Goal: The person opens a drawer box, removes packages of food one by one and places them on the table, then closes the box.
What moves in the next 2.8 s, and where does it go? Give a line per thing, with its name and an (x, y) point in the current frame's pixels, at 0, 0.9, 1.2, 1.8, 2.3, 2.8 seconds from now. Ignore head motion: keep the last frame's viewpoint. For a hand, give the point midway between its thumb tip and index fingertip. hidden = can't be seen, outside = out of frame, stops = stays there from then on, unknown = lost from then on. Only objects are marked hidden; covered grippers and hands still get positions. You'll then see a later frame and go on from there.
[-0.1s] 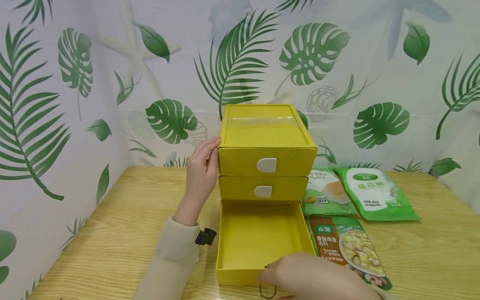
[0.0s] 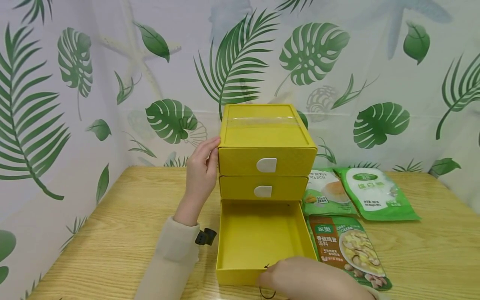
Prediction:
yellow drawer with black loop handle: (265, 244) (264, 235) (264, 230) (263, 224) (260, 218) (257, 214)
right hand: (270, 291) (267, 274) (265, 261) (265, 242) (264, 228) (264, 219)

